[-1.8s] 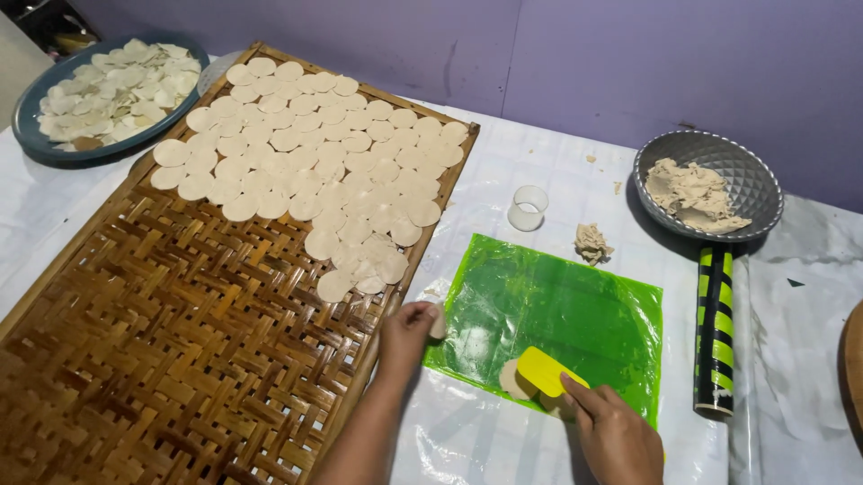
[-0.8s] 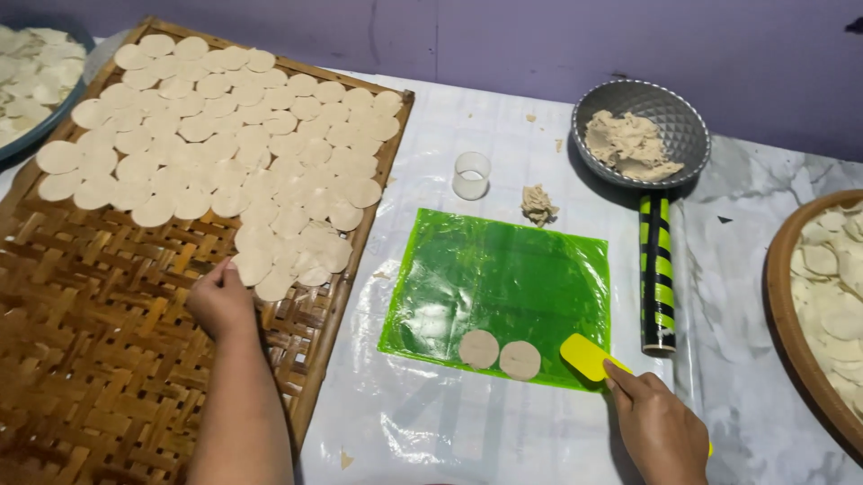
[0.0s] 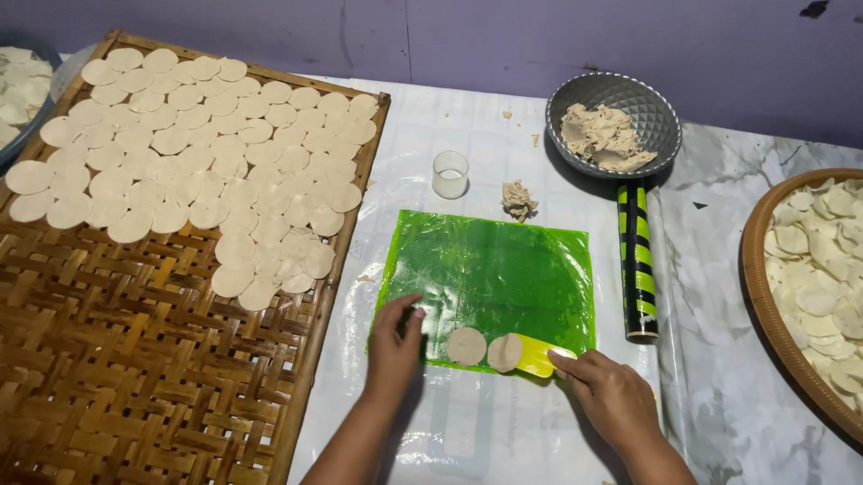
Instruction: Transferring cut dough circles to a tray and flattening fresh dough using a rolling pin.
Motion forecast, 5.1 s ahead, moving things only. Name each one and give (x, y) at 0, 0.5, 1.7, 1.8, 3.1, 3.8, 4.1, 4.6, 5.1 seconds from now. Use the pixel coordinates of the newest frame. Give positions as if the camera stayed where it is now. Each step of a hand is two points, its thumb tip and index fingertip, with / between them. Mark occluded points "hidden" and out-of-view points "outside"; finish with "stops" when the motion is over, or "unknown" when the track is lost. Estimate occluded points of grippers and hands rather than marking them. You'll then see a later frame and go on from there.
yellow plastic spatula: (539, 358) (488, 372) (480, 342) (487, 343) (402, 347) (437, 341) (450, 338) (533, 294) hidden
cut dough circle: (504, 353) (459, 362) (194, 267) (202, 273) stops
cut dough circle: (467, 346) (467, 346) (467, 346) (467, 346) (419, 344) (219, 235) (203, 235) (208, 243) (208, 243)
left hand: (420, 313)/(419, 296) (445, 345)/(448, 343) (168, 264)/(154, 253) (165, 265)/(151, 253) (402, 331)/(411, 334) (202, 234)/(203, 229) (182, 232)/(181, 232) (266, 244)/(262, 234) (423, 300)/(398, 268)
right hand: (561, 380)/(551, 353) (526, 389)/(504, 359) (531, 367)/(527, 345) (538, 369)/(535, 347) (471, 371)/(454, 341) (492, 363)/(481, 338) (499, 362)/(492, 339) (563, 342)/(562, 316) (501, 247)/(522, 211)

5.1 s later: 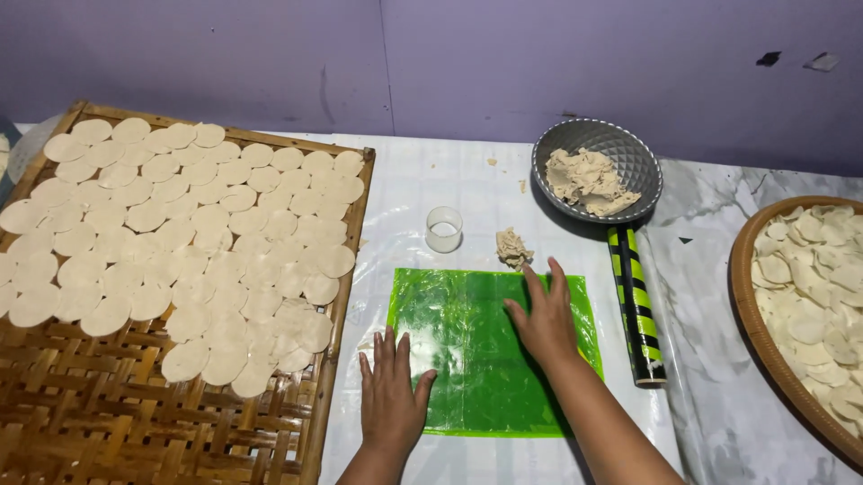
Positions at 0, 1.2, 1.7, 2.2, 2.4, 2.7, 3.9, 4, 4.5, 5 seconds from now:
green and black striped rolling pin: (634, 304) (634, 304) (636, 303) (548, 322) (514, 320) (501, 328) (500, 352) (495, 337) (496, 344) (497, 371)
left hand: (433, 371)/(402, 336) (445, 352)/(421, 327) (518, 313)/(520, 280) (471, 276)/(442, 242) (473, 279)/(459, 238) (459, 303)/(450, 269) (464, 348)/(451, 317) (463, 321)/(447, 296) (472, 344)/(451, 308) (469, 379)/(455, 340)
right hand: (508, 304)/(527, 266) (553, 333)/(558, 304) (630, 354)/(668, 328) (611, 373)/(611, 328) (553, 340)/(549, 307) (541, 316)/(545, 301) (535, 356)/(564, 314) (529, 324)/(555, 290) (530, 351)/(549, 305) (530, 395)/(552, 347)

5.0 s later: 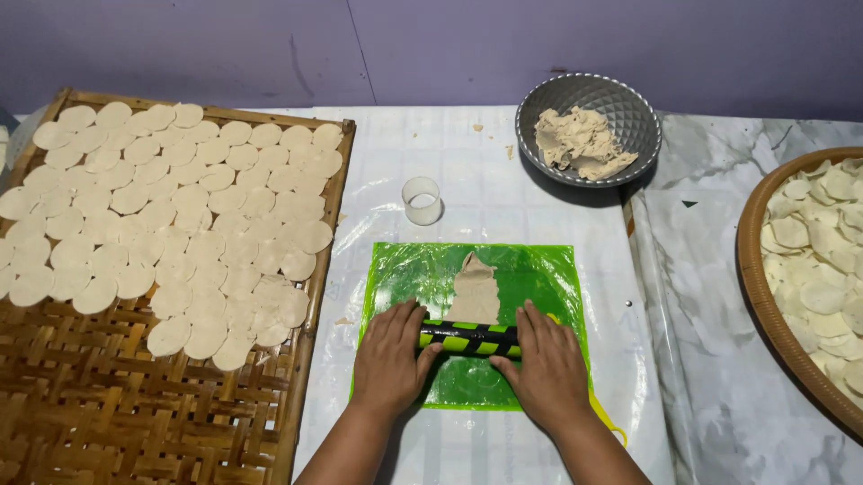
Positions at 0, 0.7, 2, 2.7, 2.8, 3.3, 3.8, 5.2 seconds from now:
yellow plastic spatula: (593, 399) (593, 399) (615, 351) (609, 338) stops
green and black striped rolling pin: (469, 338) (468, 294) (499, 346) (470, 316) (471, 327) (475, 325) (476, 370) (471, 348)
left hand: (435, 345)/(421, 308) (424, 259)/(412, 231) (447, 343)/(436, 316) (435, 296)/(424, 263) (435, 310)/(426, 276) (428, 285)/(412, 245) (432, 351)/(425, 317) (436, 322)/(427, 289)
right hand: (498, 362)/(521, 313) (490, 252)/(500, 220) (556, 349)/(568, 314) (490, 302)/(517, 264) (492, 323)/(520, 281) (507, 276)/(520, 244) (511, 354)/(532, 316) (499, 325)/(524, 284)

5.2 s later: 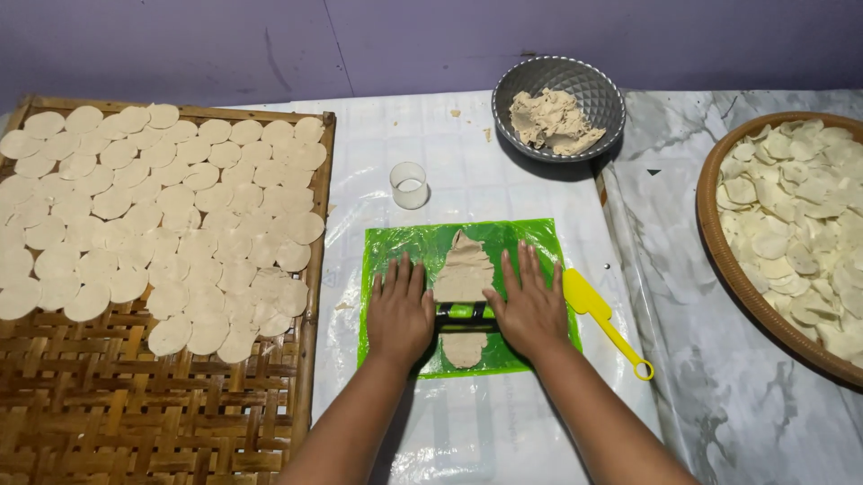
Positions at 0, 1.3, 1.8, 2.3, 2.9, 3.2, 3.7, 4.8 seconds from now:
green and black striped rolling pin: (462, 314) (463, 345) (457, 308) (460, 355) (454, 298) (459, 325) (466, 356) (447, 260)
left hand: (427, 294)/(415, 264) (409, 322)/(407, 286) (416, 276)/(409, 242) (421, 349)/(412, 310) (411, 257)/(397, 221) (418, 301)/(408, 266) (423, 374)/(423, 335) (402, 231)/(393, 211)
right hand: (486, 291)/(507, 251) (498, 367)/(503, 325) (485, 277)/(494, 247) (490, 361)/(514, 314) (474, 248)/(492, 215) (484, 294)/(500, 259) (510, 375)/(509, 332) (468, 225)/(484, 192)

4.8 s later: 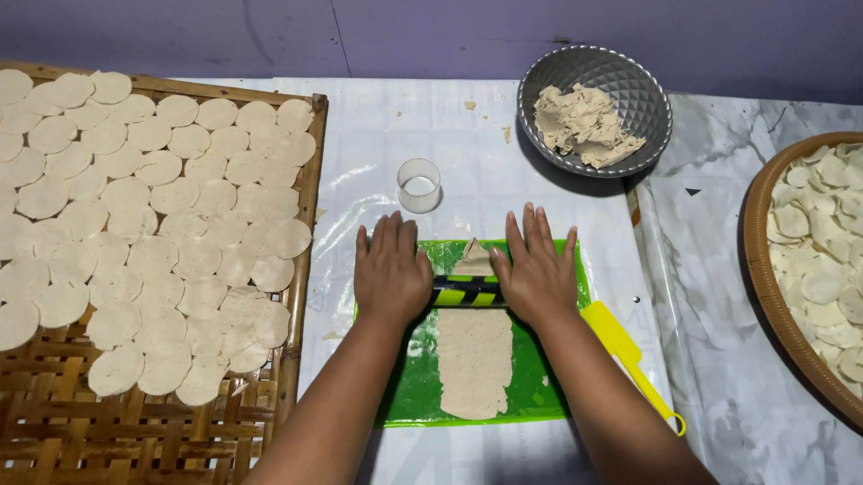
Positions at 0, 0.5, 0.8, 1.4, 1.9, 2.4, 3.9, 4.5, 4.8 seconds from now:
green and black striped rolling pin: (467, 291) (464, 325) (469, 349) (468, 287) (468, 311) (474, 259) (476, 301) (475, 363) (470, 303)
left hand: (416, 256)/(406, 230) (446, 347)/(427, 304) (440, 370)/(424, 328) (451, 310)/(432, 258) (438, 326)/(429, 284) (432, 231)/(411, 202) (418, 313)/(431, 276) (427, 370)/(427, 330) (430, 270)/(421, 238)
right hand: (493, 252)/(513, 213) (487, 279)/(502, 259) (484, 285)/(487, 272) (512, 251)/(520, 255) (509, 300)/(530, 263) (500, 210)/(519, 174) (507, 319)/(516, 274) (501, 377)/(533, 329) (497, 270)/(512, 235)

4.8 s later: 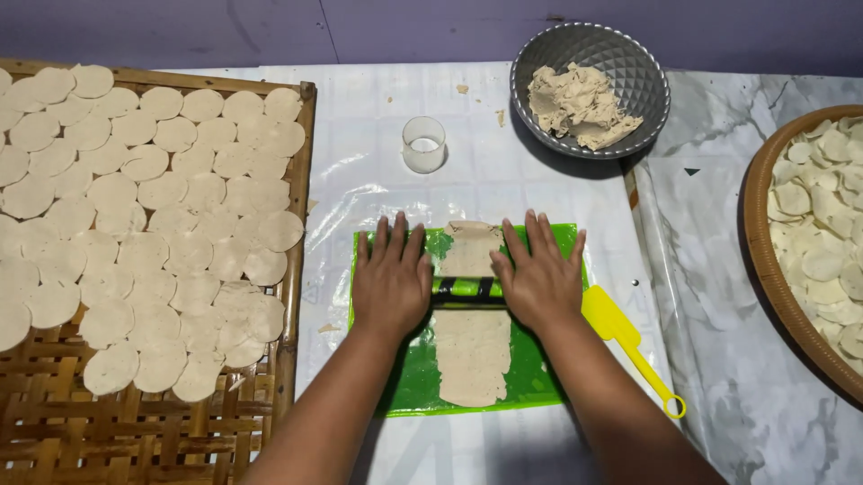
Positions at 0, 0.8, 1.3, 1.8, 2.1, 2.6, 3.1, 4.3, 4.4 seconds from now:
green and black striped rolling pin: (468, 290) (471, 325) (466, 246) (466, 303) (465, 304) (464, 308) (469, 247) (465, 249) (465, 255)
left hand: (427, 257)/(417, 225) (428, 333)/(414, 289) (423, 196)/(407, 163) (425, 302)/(416, 263) (424, 316)/(417, 280) (428, 323)/(417, 281) (434, 266)/(432, 228) (433, 241)/(418, 208) (434, 263)/(419, 227)
right hand: (494, 255)/(508, 220) (499, 338)/(537, 290) (487, 189)/(508, 153) (491, 308)/(516, 259) (492, 256)/(496, 234) (490, 264)/(489, 258) (512, 222)/(520, 233) (491, 221)/(513, 182) (493, 243)/(518, 203)

